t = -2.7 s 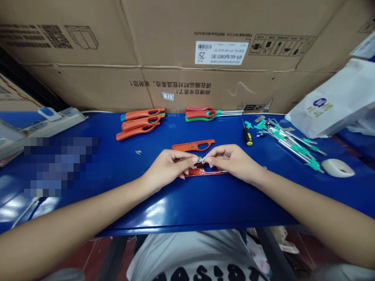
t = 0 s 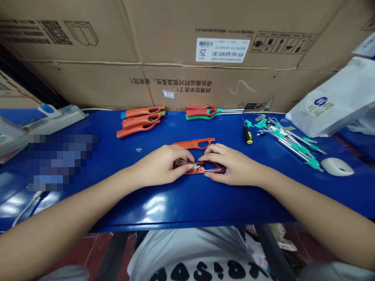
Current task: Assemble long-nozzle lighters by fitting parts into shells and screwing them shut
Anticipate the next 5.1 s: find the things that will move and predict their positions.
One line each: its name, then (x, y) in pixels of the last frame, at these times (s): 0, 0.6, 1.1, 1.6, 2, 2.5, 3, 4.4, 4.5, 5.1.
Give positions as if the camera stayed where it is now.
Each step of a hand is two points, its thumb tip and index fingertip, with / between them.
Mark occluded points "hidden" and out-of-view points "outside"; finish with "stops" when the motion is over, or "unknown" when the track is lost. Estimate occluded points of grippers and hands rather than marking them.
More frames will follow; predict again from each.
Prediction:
teal plastic trigger: hidden hidden hidden hidden hidden hidden hidden (254, 121) (248, 119) (203, 161)
left hand: (194, 167)/(196, 167) (193, 170)/(194, 170) (193, 170)/(194, 169) (194, 172)/(193, 171) (195, 171)/(201, 168) (197, 172)/(206, 172) (196, 172)/(205, 174) (196, 173)/(208, 169) (198, 173)/(210, 166) (200, 167)/(198, 166)
right hand: (208, 174)/(199, 163) (208, 173)/(200, 164) (208, 173)/(200, 163) (208, 173)/(200, 164) (215, 164)/(213, 161) (217, 168)/(213, 171) (217, 169)/(213, 171) (252, 124)/(249, 118) (246, 120)/(244, 118) (206, 159)/(203, 158)

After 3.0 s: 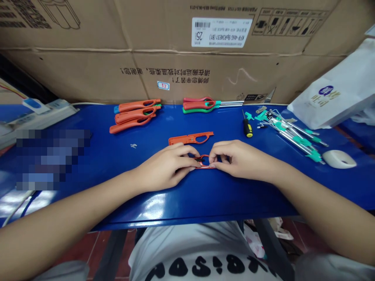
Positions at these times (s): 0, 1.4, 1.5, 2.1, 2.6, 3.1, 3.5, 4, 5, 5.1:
teal plastic trigger: hidden (254, 114) (248, 112) (200, 156) (200, 155) (205, 162) (204, 162) (201, 162) stops
left hand: (193, 167)/(203, 169) (193, 169)/(206, 165) (195, 169)/(207, 161) (198, 163)/(195, 162) (196, 160)/(195, 160) (195, 168)/(199, 162) (195, 169)/(200, 162) stops
right hand: (215, 164)/(211, 167) (252, 117)/(249, 111) (245, 113)/(244, 110) (203, 154)/(200, 153) (208, 159)/(209, 160) (214, 164)/(214, 166) (211, 164)/(214, 167) (209, 164)/(211, 169) (210, 168)/(211, 171) (211, 170)/(211, 173)

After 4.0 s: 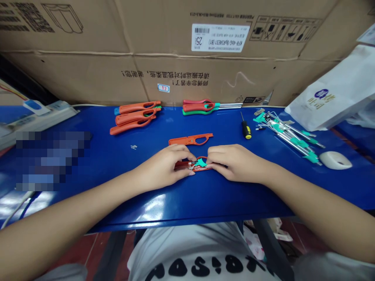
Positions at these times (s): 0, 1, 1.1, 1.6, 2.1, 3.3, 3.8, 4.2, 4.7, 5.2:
orange half-shell cover: (190, 140) (190, 140) (190, 140) (190, 140) (190, 140) (190, 140) (190, 140) (189, 140) (195, 139) (198, 150)
left hand: (194, 172)/(198, 163) (193, 172)/(198, 164) (192, 172)/(198, 165) (193, 173)/(205, 163) (197, 173)/(205, 169) (196, 173)/(201, 172) (198, 173)/(199, 173) (198, 171)/(202, 167) (189, 155)/(196, 145) (189, 158)/(194, 145)
right hand: (209, 165)/(211, 169) (210, 168)/(210, 172) (211, 170)/(211, 173) (208, 170)/(213, 169) (213, 165)/(213, 168) (216, 170)/(209, 173) (217, 172)/(210, 175) (214, 146)/(204, 143) (214, 143)/(215, 144) (212, 144)/(207, 137)

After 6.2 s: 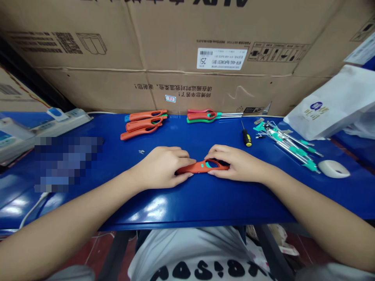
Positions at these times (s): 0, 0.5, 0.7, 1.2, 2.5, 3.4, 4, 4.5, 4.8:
left hand: (189, 174)/(195, 165) (189, 172)/(195, 165) (189, 172)/(195, 165) (189, 173)/(194, 166) (189, 173)/(194, 166) (190, 175)/(194, 167) (190, 173)/(193, 166) (196, 168)/(191, 166) (197, 167)/(191, 165)
right hand: (210, 172)/(205, 163) (212, 170)/(205, 162) (212, 171)/(205, 164) (211, 172)/(205, 164) (210, 172)/(204, 164) (211, 171)/(204, 162) (208, 172)/(204, 162) (208, 168)/(204, 167) (209, 165)/(207, 165)

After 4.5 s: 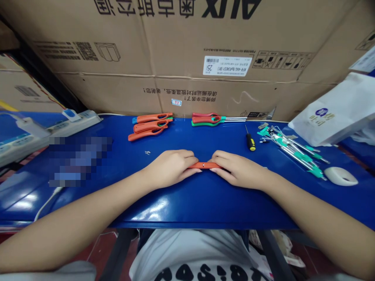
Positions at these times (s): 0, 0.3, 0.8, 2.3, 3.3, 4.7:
orange lighter body with long metal nozzle: (204, 166) (205, 165) (208, 157) (208, 166) (195, 148) (202, 160)
orange half-shell cover: (203, 164) (204, 163) (206, 156) (206, 163) (194, 146) (201, 158)
left hand: (200, 170)/(195, 168) (201, 169)/(195, 167) (199, 166)/(195, 159) (198, 170)/(204, 167) (186, 152)/(189, 149) (194, 166)/(198, 161)
right hand: (212, 170)/(208, 169) (214, 167)/(211, 167) (222, 160)/(222, 161) (221, 172)/(227, 175) (233, 151)/(227, 152) (224, 160)/(219, 158)

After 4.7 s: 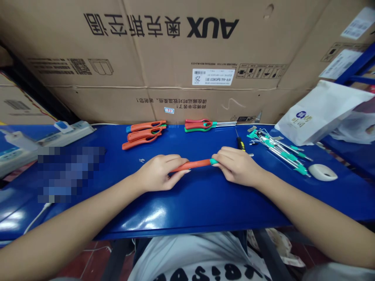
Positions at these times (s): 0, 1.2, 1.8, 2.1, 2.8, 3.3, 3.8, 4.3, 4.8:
orange lighter body with long metal nozzle: (195, 165) (196, 167) (204, 172) (202, 175) (201, 176) (205, 172) stops
orange half-shell cover: (193, 163) (195, 165) (202, 171) (200, 173) (199, 174) (203, 170) stops
teal plastic trigger: hidden (203, 166) (213, 170) stops
black and yellow screwdriver: (240, 143) hidden (207, 146) (179, 154) (172, 154) (204, 143) (220, 141) (218, 144) (217, 145)
tiny silver screw: hidden hidden (142, 160) (142, 160) (141, 162) (173, 146) (187, 141) (183, 146) (186, 148)
left hand: (187, 171)/(191, 166) (186, 173)/(188, 168) (193, 180)/(194, 176) (194, 182)/(192, 178) (193, 183)/(194, 179) (196, 178)/(200, 167) (189, 152)/(195, 150) (186, 146)/(190, 149) (187, 147)/(186, 151)
right hand: (216, 164)/(211, 162) (225, 145)/(232, 143) (209, 142)/(206, 142) (178, 152)/(176, 153) (171, 151)/(169, 153) (208, 139)/(205, 141) (225, 137)/(220, 139) (223, 140)/(217, 142) (221, 140)/(217, 142)

